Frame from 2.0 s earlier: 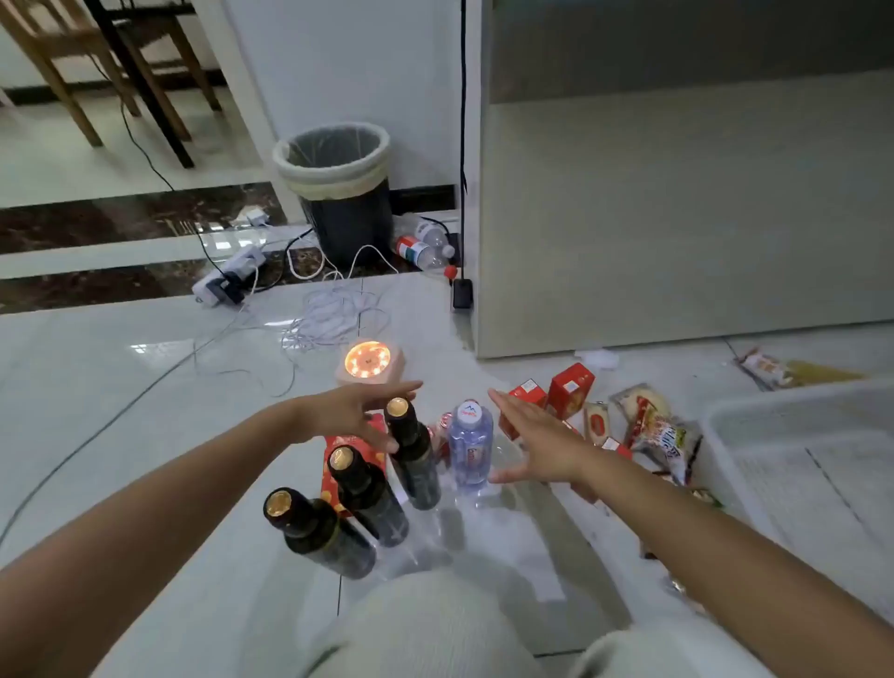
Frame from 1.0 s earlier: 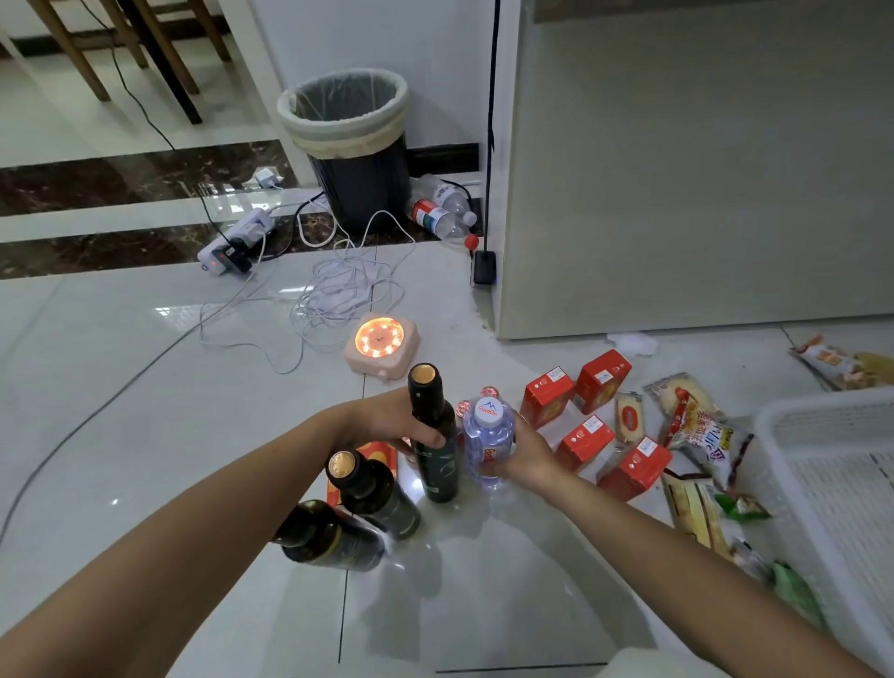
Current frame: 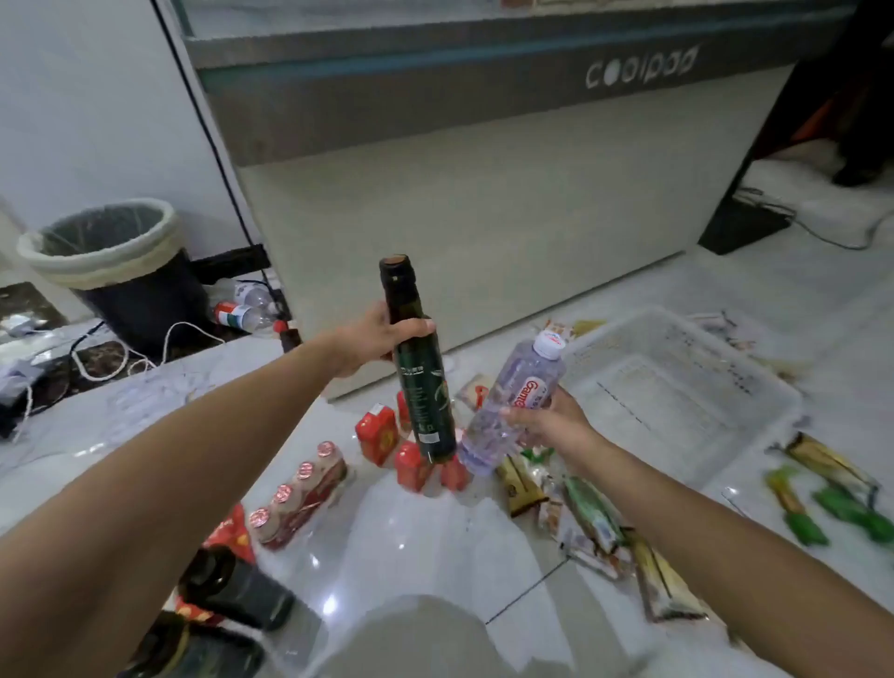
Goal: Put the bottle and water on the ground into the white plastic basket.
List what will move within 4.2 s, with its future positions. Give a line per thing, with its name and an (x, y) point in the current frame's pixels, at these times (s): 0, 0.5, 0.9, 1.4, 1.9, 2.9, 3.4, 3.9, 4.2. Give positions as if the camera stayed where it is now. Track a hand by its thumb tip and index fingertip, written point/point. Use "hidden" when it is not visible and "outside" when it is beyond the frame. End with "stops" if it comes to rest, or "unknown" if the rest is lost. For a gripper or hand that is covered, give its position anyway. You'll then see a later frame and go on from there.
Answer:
dark green glass bottle: (420, 368) (640, 369) (640, 382) (613, 397) (618, 440) (613, 428) stops
clear water bottle: (513, 403) (766, 448) (714, 437) (647, 456) (632, 477) (636, 447) stops
dark green glass bottle: (196, 650) (196, 650) (196, 650) (196, 650) (196, 650) (196, 650) (196, 650) (161, 663) (170, 646)
dark green glass bottle: (237, 589) (237, 589) (237, 589) (237, 589) (237, 589) (237, 589) (237, 589) (213, 590) (225, 579)
left hand: (434, 325)/(426, 321) (652, 331)/(636, 329) (653, 341)/(626, 333) (639, 372)/(629, 370) (665, 413)/(627, 415) (358, 373)/(318, 337) outside (218, 660)/(183, 621) (233, 640)/(193, 615)
right hand: (496, 414)/(509, 389) (730, 445)/(763, 428) (673, 441)/(695, 429) (636, 440)/(647, 455) (628, 449)/(647, 479) (372, 396)/(392, 356) (206, 566)/(205, 482) (223, 619)/(189, 564) (234, 617)/(215, 562)

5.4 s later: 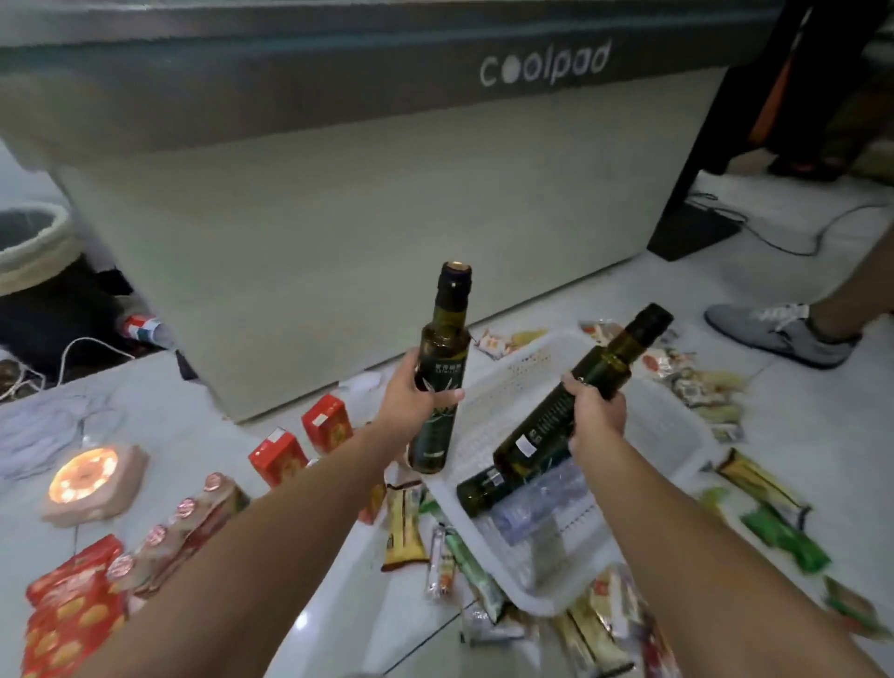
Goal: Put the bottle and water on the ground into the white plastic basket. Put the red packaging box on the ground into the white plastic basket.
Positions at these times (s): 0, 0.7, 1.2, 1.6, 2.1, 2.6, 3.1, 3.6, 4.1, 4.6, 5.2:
dark green glass bottle: (440, 370) (514, 411) (524, 430) (495, 434) stops
dark green glass bottle: (576, 398) (576, 502) (565, 541) (562, 538) (558, 545) stops
red drink carton: (313, 488) (313, 488) (313, 488) (313, 488) (313, 488) (313, 488) (313, 488) (307, 491) (359, 397) (461, 444) (434, 430)
red drink carton: (358, 487) (358, 487) (358, 487) (358, 487) (358, 487) (358, 487) (358, 487) (347, 496) (413, 393) (598, 468) (597, 480)
left hand: (462, 391)/(438, 352) (528, 425)/(513, 387) (519, 444)/(509, 413) (479, 418)/(477, 394) (235, 455)/(212, 409) (293, 515)/(245, 458) (328, 489)/(300, 443) (310, 486)/(296, 465) (354, 396)/(342, 371) (458, 437)/(453, 414) (418, 404)/(396, 381)
right hand: (563, 374)/(590, 383) (567, 465)/(587, 478) (581, 498)/(636, 491) (549, 429)/(584, 412) (319, 434)/(326, 382) (319, 490)/(313, 418) (370, 504)/(339, 455) (352, 496)/(345, 474) (408, 390)/(424, 365) (588, 470)/(602, 449) (514, 440)/(548, 403)

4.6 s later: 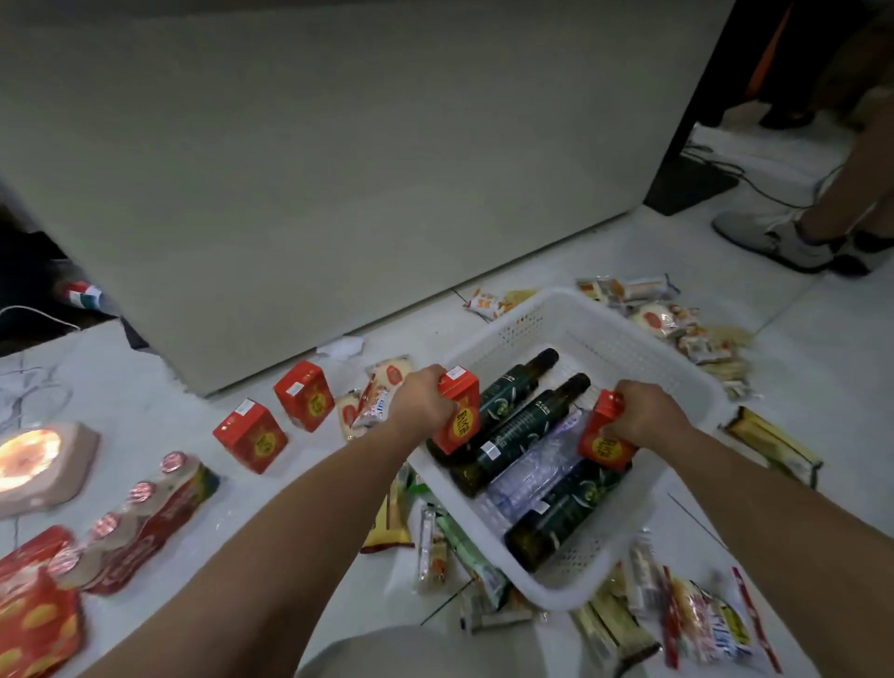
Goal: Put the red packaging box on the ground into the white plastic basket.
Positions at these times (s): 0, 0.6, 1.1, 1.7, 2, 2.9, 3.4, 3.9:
red drink carton: (457, 410) (432, 396) stops
red drink carton: (251, 435) (251, 435) (251, 435) (261, 421) (267, 425) (346, 338) (489, 413) (457, 444)
red drink carton: (304, 396) (304, 396) (304, 396) (296, 397) (307, 409) (442, 311) (559, 390) (517, 394)
left hand: (454, 402)/(447, 376) (407, 365)/(381, 340) (205, 452)/(139, 413) (264, 424)/(236, 388) (264, 437)/(245, 396) (333, 315)/(313, 301) (499, 392)/(488, 366) (530, 270)/(522, 207)
right hand: (599, 434)/(614, 410) (516, 403)/(551, 362) (278, 416)/(274, 350) (303, 409)/(271, 367) (304, 412)/(296, 380) (431, 308)/(456, 284) (557, 389)/(571, 363) (673, 283)/(692, 265)

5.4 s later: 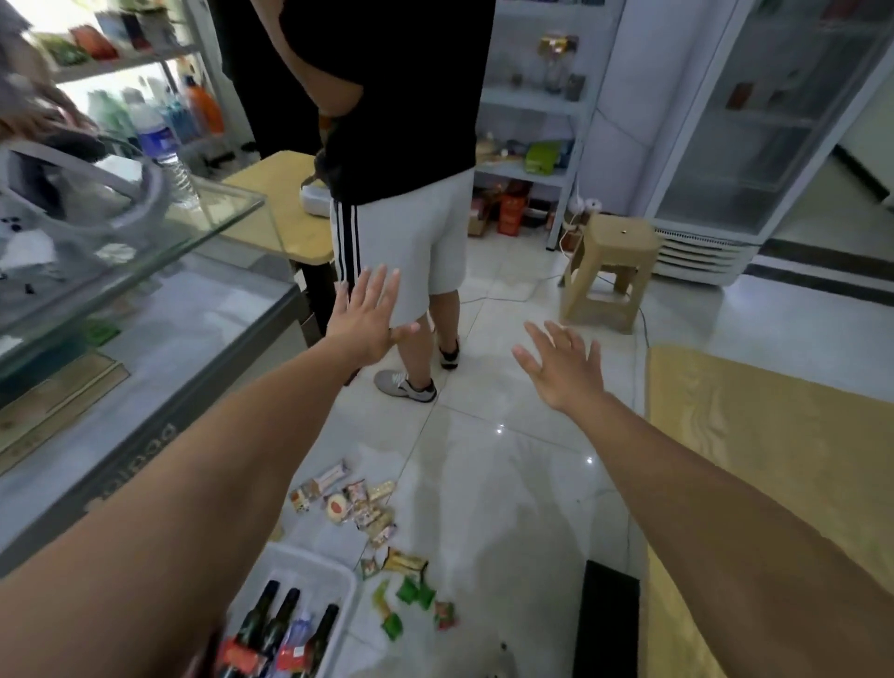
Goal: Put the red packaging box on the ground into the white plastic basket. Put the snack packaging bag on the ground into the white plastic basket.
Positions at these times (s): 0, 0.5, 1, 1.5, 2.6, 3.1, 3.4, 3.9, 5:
white and orange snack packet: hidden hidden hidden hidden (359, 487) (355, 491) (327, 505) (323, 581) (334, 563)
white and orange snack packet: (330, 477) (330, 477) (330, 477) (330, 477) (330, 477) (338, 471) (318, 474) (301, 557) (303, 566)
left hand: (416, 321)/(394, 269) (380, 271)/(345, 238) (274, 321)/(202, 316) (266, 409)/(206, 441) (356, 494)/(335, 504) (361, 499)/(346, 509) (340, 508)/(331, 522) (322, 578)/(311, 617) (365, 525)/(349, 524)
right hand: (519, 347)/(530, 320) (462, 265)/(457, 250) (370, 278)/(346, 271) (305, 332)/(279, 336) (338, 477)/(319, 480) (353, 469)/(339, 460) (328, 475)/(322, 464) (303, 548)/(274, 549) (385, 481)/(367, 499)

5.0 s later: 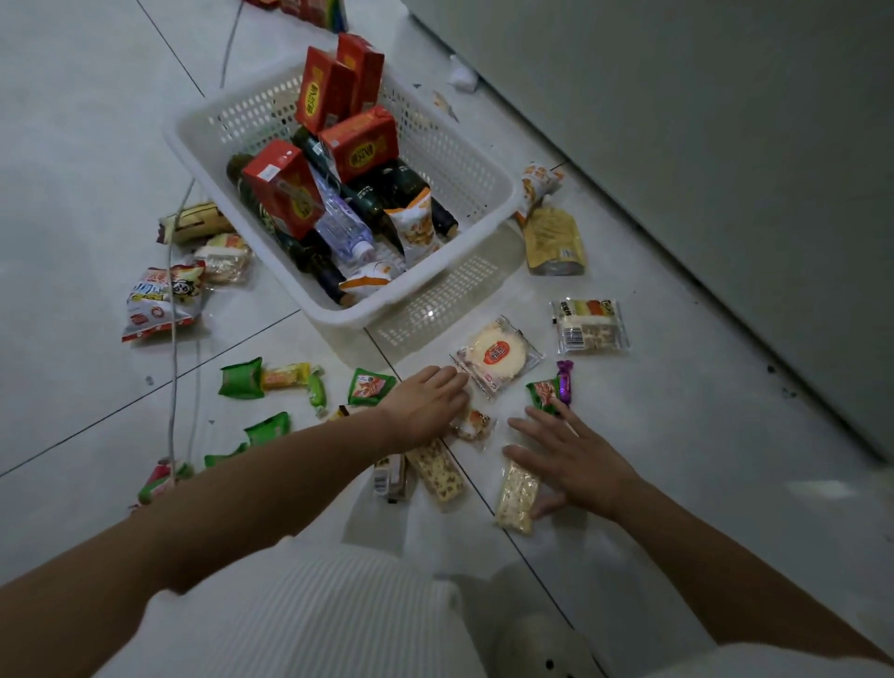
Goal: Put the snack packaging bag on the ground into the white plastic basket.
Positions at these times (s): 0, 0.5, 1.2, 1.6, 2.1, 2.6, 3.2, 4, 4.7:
clear-wrapped brown snack: (471, 424) (462, 366) (401, 275) (367, 224) stops
clear-wrapped pale cracker bar: (518, 493) (515, 421) (421, 198) stops
round rice cracker packet: (497, 354) (497, 354) (497, 354) (497, 354) (497, 354) (497, 354) (441, 313) (387, 363) (405, 358)
small green snack packet: (370, 387) (370, 387) (370, 387) (379, 384) (389, 380) (455, 385) (450, 386) (449, 420) (485, 379)
small green snack packet: (543, 393) (543, 393) (543, 393) (543, 393) (543, 393) (543, 393) (543, 393) (464, 398) hidden
left hand: (450, 415)/(473, 382) (434, 376)/(434, 349) (385, 279)/(369, 203) (393, 395)/(416, 345) (394, 373)/(372, 348) (452, 342)/(447, 314) (409, 352)/(438, 306) (388, 381)/(351, 347) (400, 381)/(398, 353)
right hand: (530, 519)/(511, 451) (520, 437)/(541, 410) (483, 247)/(520, 186) (532, 406)/(557, 350) (506, 402)/(558, 352) (497, 400)/(554, 340) (477, 411)/(524, 344) (443, 435)/(448, 401) (479, 404)/(485, 378)

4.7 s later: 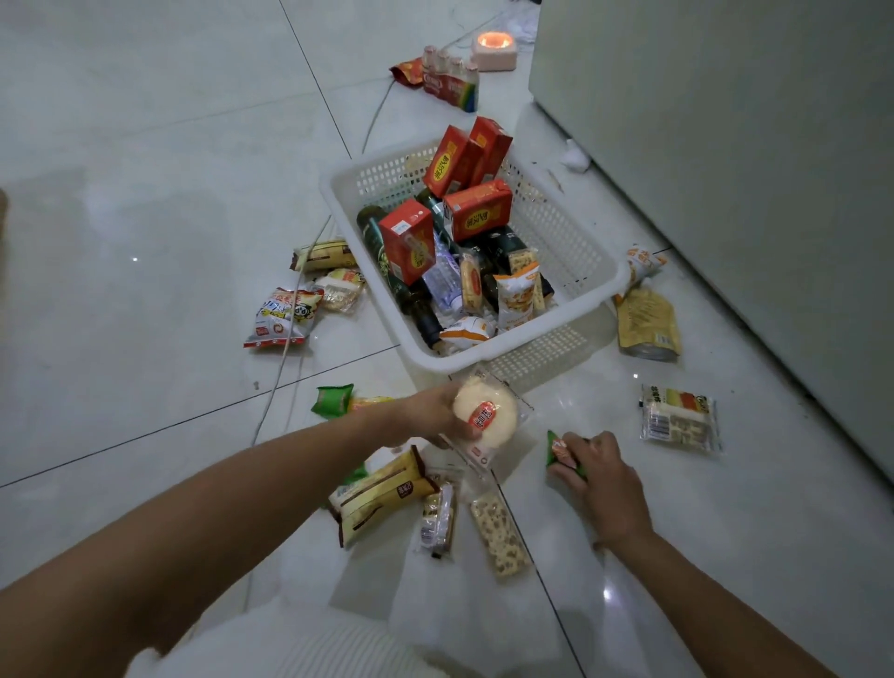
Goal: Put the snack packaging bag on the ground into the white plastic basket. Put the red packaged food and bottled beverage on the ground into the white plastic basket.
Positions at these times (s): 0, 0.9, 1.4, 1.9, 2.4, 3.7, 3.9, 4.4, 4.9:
round rice cracker packet: (483, 414) (473, 268) (473, 268) (473, 268) hidden hidden hidden hidden hidden
red snack pouch: (408, 73) (408, 73) (408, 73) (408, 73) (408, 73) (408, 73) (408, 73) (424, 65) (417, 42)
left hand: (481, 437)/(481, 409) outside unknown
right hand: (551, 477)/(561, 452) outside unknown

